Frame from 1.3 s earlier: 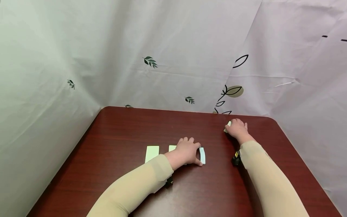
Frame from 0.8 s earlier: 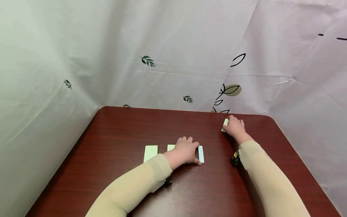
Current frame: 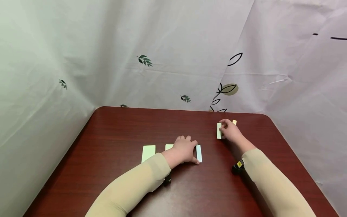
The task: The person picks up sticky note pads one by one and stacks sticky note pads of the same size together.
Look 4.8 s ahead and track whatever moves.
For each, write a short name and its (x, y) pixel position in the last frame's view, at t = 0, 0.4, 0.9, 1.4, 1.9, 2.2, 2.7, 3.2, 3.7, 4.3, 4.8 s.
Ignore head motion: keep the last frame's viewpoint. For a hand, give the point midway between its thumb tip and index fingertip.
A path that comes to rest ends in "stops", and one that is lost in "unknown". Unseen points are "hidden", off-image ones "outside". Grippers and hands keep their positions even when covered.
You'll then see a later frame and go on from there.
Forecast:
narrow pale green sticky note pad: (219, 131) (217, 142) (214, 151) (214, 154) (214, 154) (214, 154) (213, 154) (214, 154) (214, 155) (211, 150) (204, 151)
right hand: (218, 126) (215, 137) (213, 147) (212, 151) (211, 150) (211, 150) (212, 149) (211, 151) (212, 151) (209, 145) (202, 146)

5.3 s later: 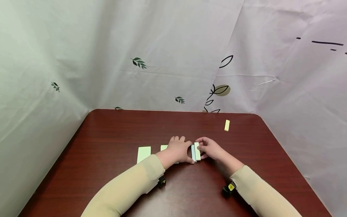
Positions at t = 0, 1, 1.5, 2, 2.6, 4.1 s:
right hand: (195, 147) (192, 150) (191, 150) (191, 150) (191, 149) (208, 132)

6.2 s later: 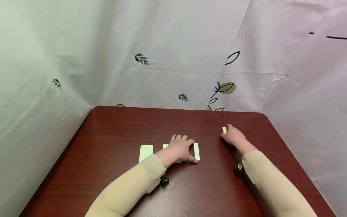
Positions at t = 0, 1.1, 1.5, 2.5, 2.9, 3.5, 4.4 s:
narrow yellow sticky note pad: (225, 132) (211, 150) (211, 150) (212, 152) (212, 152) (212, 153) (203, 148)
right hand: (224, 130) (208, 150) (209, 149) (212, 148) (210, 149) (211, 149) (200, 142)

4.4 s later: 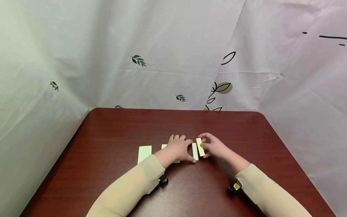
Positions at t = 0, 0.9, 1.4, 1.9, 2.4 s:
right hand: (198, 142) (194, 147) stops

